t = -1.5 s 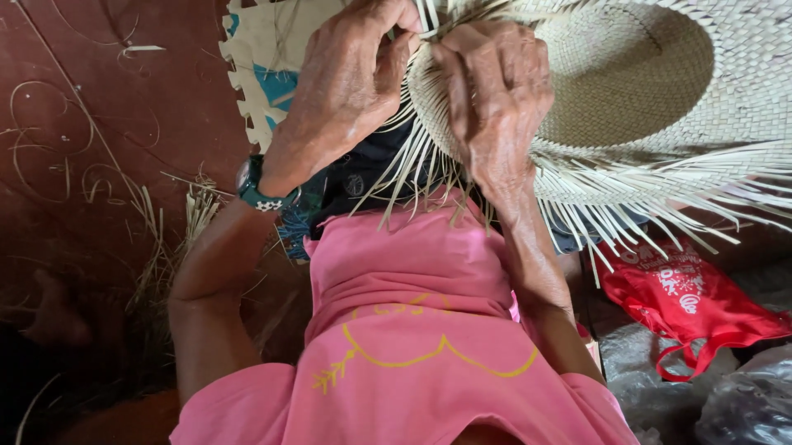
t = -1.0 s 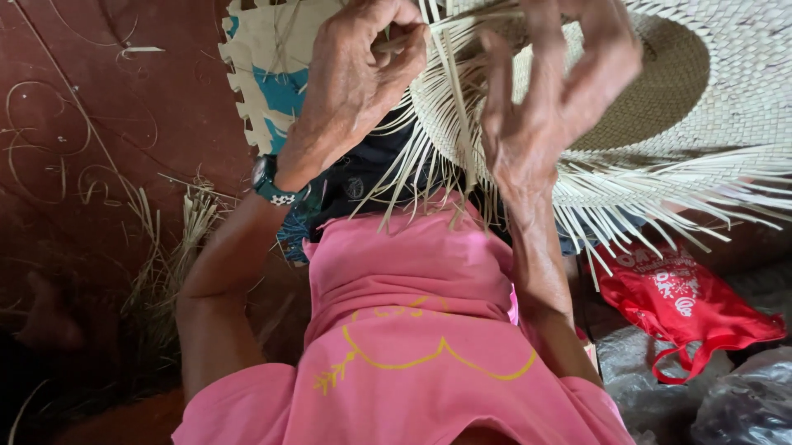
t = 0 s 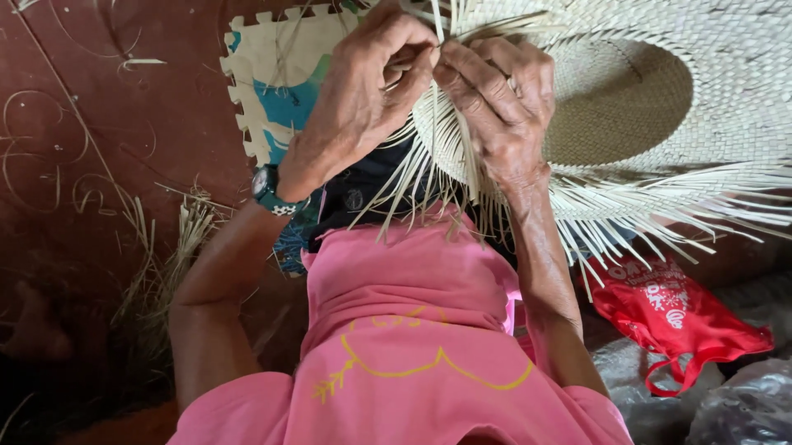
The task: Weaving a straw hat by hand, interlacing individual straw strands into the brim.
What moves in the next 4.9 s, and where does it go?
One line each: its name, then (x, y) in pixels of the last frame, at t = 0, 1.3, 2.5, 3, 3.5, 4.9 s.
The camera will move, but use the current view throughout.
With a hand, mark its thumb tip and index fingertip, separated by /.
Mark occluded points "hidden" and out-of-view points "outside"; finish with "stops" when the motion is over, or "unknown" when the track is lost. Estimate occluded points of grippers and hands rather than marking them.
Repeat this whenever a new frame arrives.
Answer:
left hand: (430, 64)/(427, 55) (442, 66)/(442, 63) (446, 61)/(422, 62) (413, 56)/(409, 62) (417, 64)/(418, 55) (431, 66)/(427, 63)
right hand: (436, 74)/(431, 70) (447, 78)/(447, 74) (429, 101)/(436, 95) (409, 82)/(425, 76) (417, 79)/(438, 71) (436, 57)/(435, 55)

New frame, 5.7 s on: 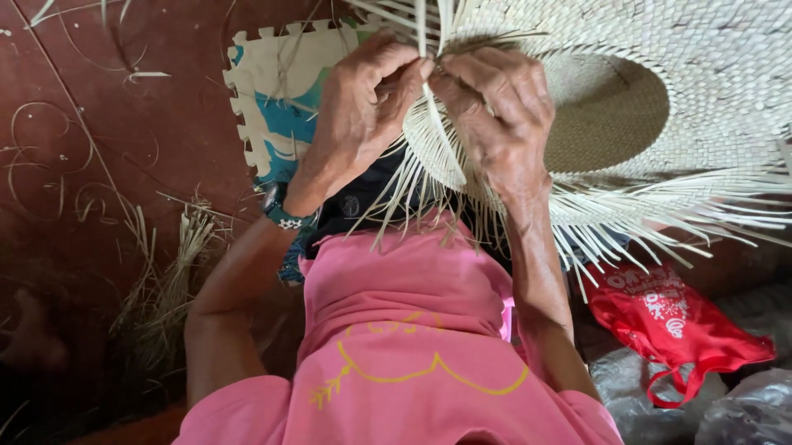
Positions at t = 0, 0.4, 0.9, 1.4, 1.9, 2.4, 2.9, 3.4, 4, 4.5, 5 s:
woven straw hat: (592, 111) (593, 109) (594, 105) (592, 111) (587, 116) (573, 114) (576, 118) (583, 118) (576, 117) (577, 117) (587, 116)
left hand: (424, 72)/(427, 65) (424, 77)/(429, 68) (434, 66)/(427, 57) (432, 82)/(413, 95) (430, 73)/(424, 76) (413, 74)/(392, 79) (405, 83)/(403, 55) (407, 81)/(402, 80) (411, 82)/(402, 74) (419, 78)/(413, 82) (424, 74)/(422, 78)
right hand: (444, 74)/(440, 71) (435, 61)/(445, 52) (432, 101)/(432, 83) (442, 77)/(437, 48) (434, 92)/(432, 92) (385, 143)/(382, 133) (402, 103)/(419, 96) (441, 68)/(447, 73) (427, 73)/(421, 52) (431, 73)/(429, 78) (435, 84)/(434, 82)

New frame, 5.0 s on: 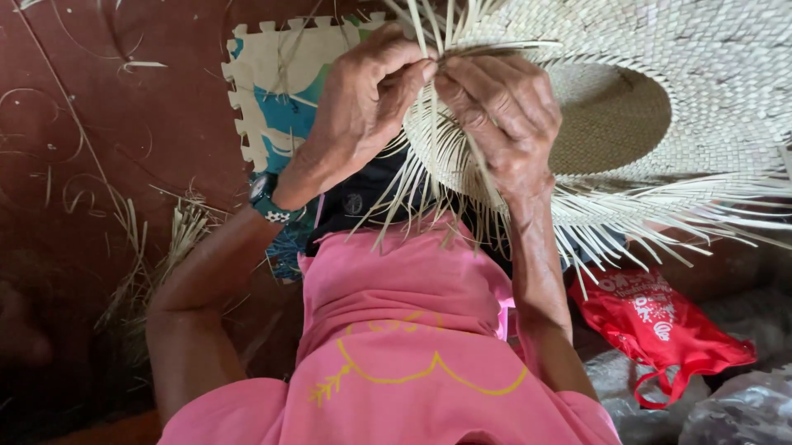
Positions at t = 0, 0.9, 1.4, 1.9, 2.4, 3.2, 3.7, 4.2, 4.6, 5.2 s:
left hand: (431, 72)/(428, 75) (433, 67)/(432, 68) (430, 74)/(424, 61) (442, 70)/(417, 69) (406, 64)/(408, 57) (427, 83)/(414, 73) (417, 75)/(418, 60) (418, 66)/(422, 57) (423, 69)/(423, 70) (437, 77)/(432, 74)
right hand: (441, 82)/(440, 80) (443, 75)/(450, 73) (435, 78)/(433, 54) (412, 106)/(413, 100) (410, 100)/(423, 89) (449, 62)/(457, 63) (423, 80)/(429, 49) (424, 75)/(421, 74) (431, 65)/(433, 69) (445, 55)/(456, 41)

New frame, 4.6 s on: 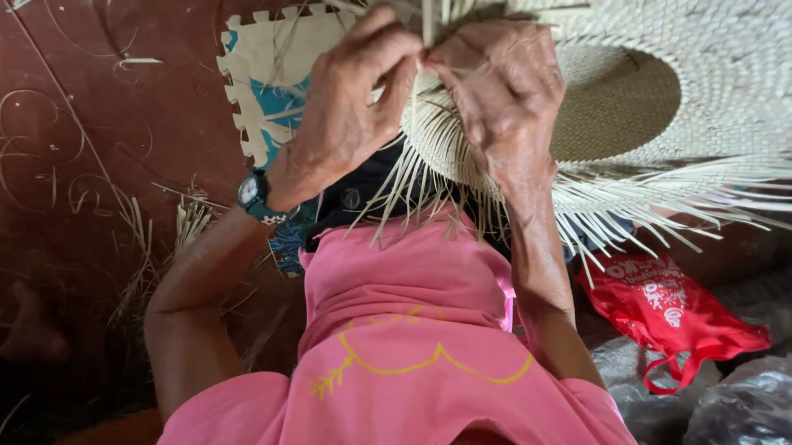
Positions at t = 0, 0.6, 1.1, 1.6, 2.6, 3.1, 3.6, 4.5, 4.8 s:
woven straw hat: (599, 104) (601, 109) (603, 105) (604, 106) (604, 106) (602, 110) (621, 115) (603, 108) (607, 108)
left hand: (421, 58)/(421, 59) (436, 67)/(430, 63) (429, 65)/(426, 59) (437, 63)/(432, 44) (425, 58)/(407, 56) (400, 55)/(417, 17) (421, 57)/(414, 53) (421, 62)/(421, 60) (426, 72)/(424, 65)
right hand: (429, 54)/(431, 58) (443, 43)/(455, 27) (439, 57)/(443, 50) (449, 70)/(439, 44) (426, 94)/(430, 82) (425, 74)/(428, 71) (478, 40)/(489, 27) (427, 66)/(425, 70) (433, 48)/(439, 46)

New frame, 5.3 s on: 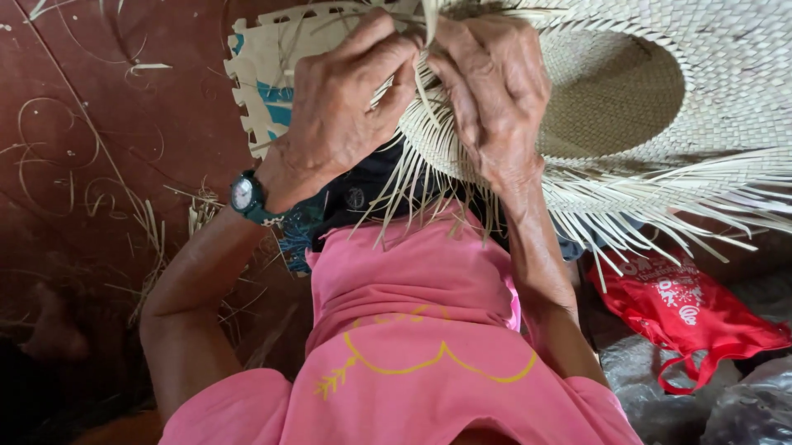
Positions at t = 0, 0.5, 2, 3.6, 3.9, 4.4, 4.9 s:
woven straw hat: (599, 94) (600, 96) (607, 108) outside (676, 92) (661, 101) (644, 90)
left hand: (410, 62)/(416, 51) (415, 50)/(416, 49) (431, 47)/(424, 24) (553, 242)/(588, 223) (476, 116)/(478, 103) (473, 134)/(465, 140) (454, 119)/(449, 123)
right hand: (426, 57)/(428, 32) (429, 43)/(433, 46) (420, 76)/(419, 69) outside (580, 65)/(622, 46) (561, 89)/(561, 63) (529, 79)/(530, 89)

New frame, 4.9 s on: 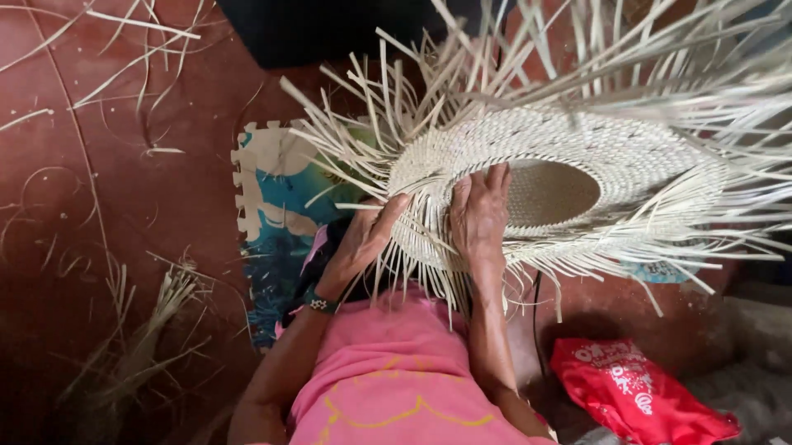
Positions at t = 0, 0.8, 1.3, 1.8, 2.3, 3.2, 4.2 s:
woven straw hat: (542, 188) (517, 189) (519, 196) (534, 243) (513, 184) (503, 175) (495, 166)
left hand: (404, 200)/(405, 205) (386, 206)/(387, 203) (403, 221)/(403, 224) (417, 241)/(417, 247) (419, 217)/(403, 246) (403, 179)/(379, 206) (400, 174)/(377, 194)
right hand: (463, 176)/(466, 184) (432, 194)/(448, 159) (455, 197)/(445, 187) (438, 241)/(435, 232) (444, 203)/(453, 191) (437, 193)/(441, 180) (451, 178)/(444, 165)

